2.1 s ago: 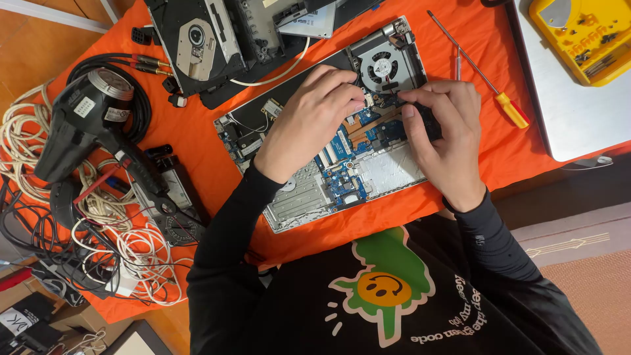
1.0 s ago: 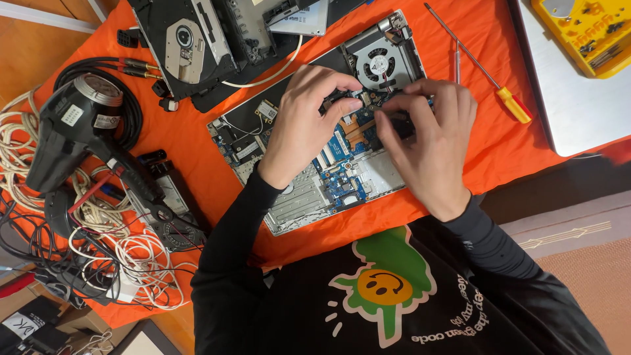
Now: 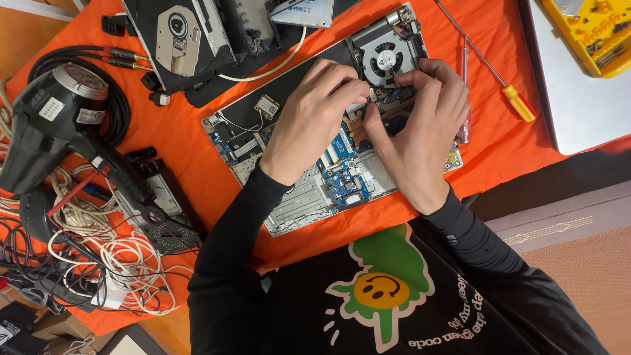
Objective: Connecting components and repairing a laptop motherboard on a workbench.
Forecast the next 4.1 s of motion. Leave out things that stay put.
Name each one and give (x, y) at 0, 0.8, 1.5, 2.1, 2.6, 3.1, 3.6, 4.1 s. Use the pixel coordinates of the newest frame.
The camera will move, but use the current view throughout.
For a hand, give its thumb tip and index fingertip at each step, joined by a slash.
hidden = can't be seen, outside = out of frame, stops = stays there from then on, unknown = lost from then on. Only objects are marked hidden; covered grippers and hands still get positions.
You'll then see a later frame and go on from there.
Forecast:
left hand: (349, 104)/(363, 95) (350, 80)/(362, 78) (360, 76)/(387, 60) (360, 79)/(384, 60) (365, 87)/(384, 64) (354, 90)/(362, 84) (348, 91)/(349, 85) (333, 77)/(333, 63)
right hand: (372, 108)/(407, 83) (378, 108)/(403, 95) (377, 110)/(404, 99) (384, 110)/(407, 103) (386, 112)/(408, 108) (396, 120)/(420, 98) (439, 131)/(449, 121) (449, 126)/(449, 116)

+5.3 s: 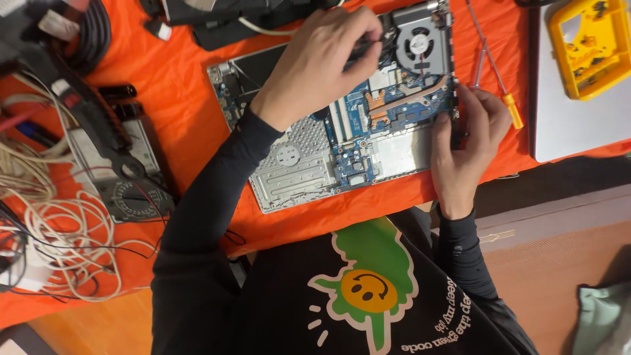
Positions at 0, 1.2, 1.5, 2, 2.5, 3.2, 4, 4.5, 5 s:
black cable with small white connector: (363, 47) (365, 64) (368, 68) (384, 59) (386, 61) (418, 71) (412, 54) stops
left hand: (371, 48)/(364, 47) (374, 72)/(370, 65) (376, 71)/(367, 63) (375, 70)/(394, 39) (377, 72)/(391, 47) (410, 74)/(403, 68) (417, 70)/(405, 50) (407, 61)/(416, 41) (405, 59)/(412, 46)
right hand: (447, 115)/(461, 94) (448, 117)/(474, 90) (411, 82)/(439, 60) (398, 85)/(402, 74) (415, 89)/(427, 80) (421, 91)/(433, 69) (412, 63)/(421, 57) (418, 64)/(423, 62) (415, 64)/(419, 62)

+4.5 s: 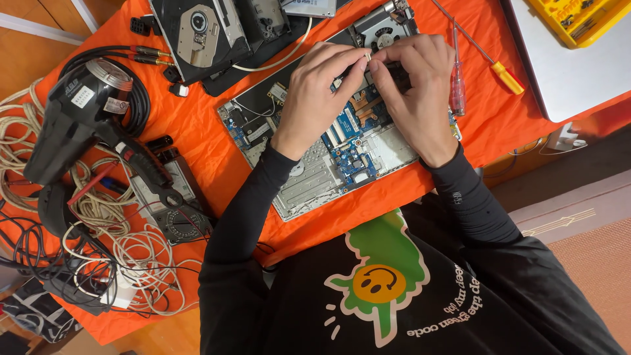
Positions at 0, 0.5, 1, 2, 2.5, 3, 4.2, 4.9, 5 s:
black cable with small white connector: (368, 57) (366, 60) (368, 57) (370, 60) (368, 63) (363, 72) (372, 73) (377, 69) (378, 69)
left hand: (362, 68)/(365, 50) (362, 67)/(363, 55) (361, 64)/(366, 51) (361, 66)/(362, 51) (361, 74)/(364, 58) (349, 84)/(360, 69) (365, 78)/(361, 69) (371, 75)/(366, 68) (373, 74)/(367, 66)
right hand: (376, 67)/(380, 65) (374, 68)/(378, 66) (375, 67)/(380, 66) (373, 70)/(381, 65) (372, 72)/(380, 66) (393, 80)/(395, 71) (384, 92)/(399, 75) stops

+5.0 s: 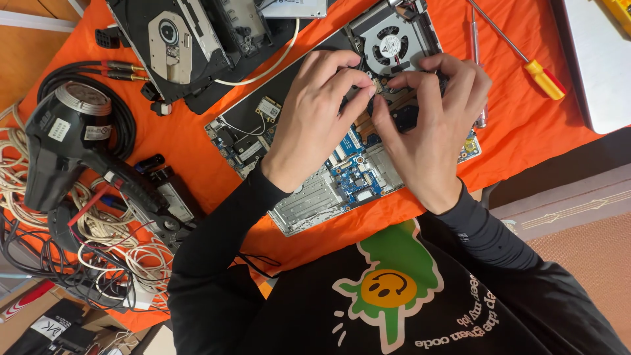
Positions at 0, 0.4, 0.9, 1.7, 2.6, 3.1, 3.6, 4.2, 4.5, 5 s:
left hand: (370, 92)/(363, 82) (368, 89)/(360, 80) (369, 92)/(363, 79) (373, 88)/(366, 78) (375, 91)/(369, 80) (350, 71)/(357, 70) (370, 76)/(375, 52) (366, 68)/(381, 50) (364, 71)/(391, 51) (362, 81)/(387, 54)
right hand: (382, 105)/(401, 90) (383, 106)/(402, 88) (379, 106)/(400, 89) (381, 106)/(398, 90) (383, 105)/(400, 105) (386, 105)/(401, 108) (385, 109)/(402, 113) stops

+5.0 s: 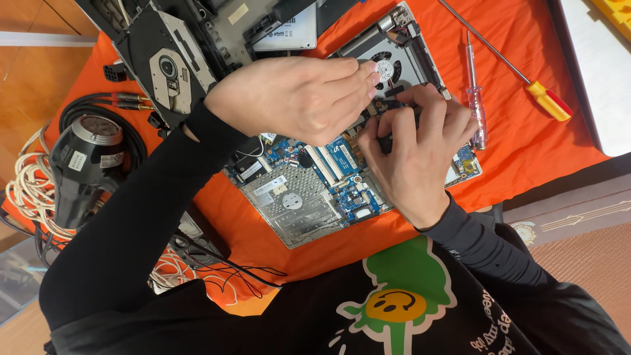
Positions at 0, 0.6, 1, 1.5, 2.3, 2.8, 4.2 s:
black cable with small white connector: hidden hidden hidden (364, 103) (335, 94) (318, 84) (342, 109)
left hand: (344, 97)/(366, 71) (346, 96)/(370, 70) (356, 91)/(365, 69) (343, 107)/(340, 100) (326, 98)/(320, 94) (322, 89)/(301, 58) (340, 116)/(332, 97)
right hand: (376, 125)/(390, 131) (379, 125)/(393, 135) (380, 124)/(394, 133) (421, 132)/(439, 133) (423, 139)/(431, 118) (426, 141)/(434, 112) (397, 131)/(374, 117)

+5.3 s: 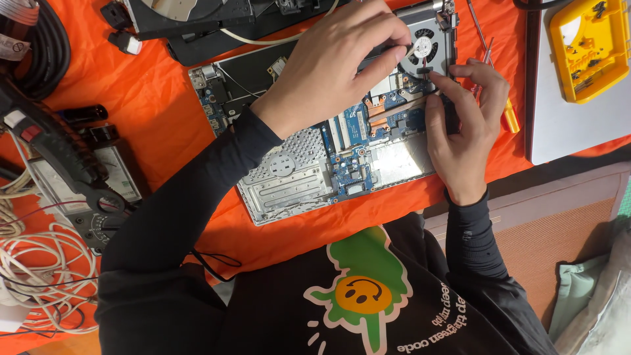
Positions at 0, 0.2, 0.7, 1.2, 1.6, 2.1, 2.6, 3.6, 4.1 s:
black cable with small white connector: (409, 50) (410, 49) (409, 52) (411, 61) (408, 57) (404, 53) (402, 57) (420, 70) (417, 76)
left hand: (397, 53)/(392, 45) (397, 51)/(395, 42) (396, 52)/(391, 48) (397, 59)/(387, 58) (386, 58)/(372, 59) (380, 57)/(369, 60) (387, 59)/(381, 59) (410, 68)/(412, 61) (406, 74)/(400, 68)
right hand: (433, 101)/(434, 84) (433, 100)/(434, 85) (432, 99)/(432, 78) (415, 85)/(426, 76) (421, 77)/(426, 68) (415, 73)/(421, 64) (406, 66)/(412, 67) (428, 78)/(429, 81) (420, 80)/(425, 87)

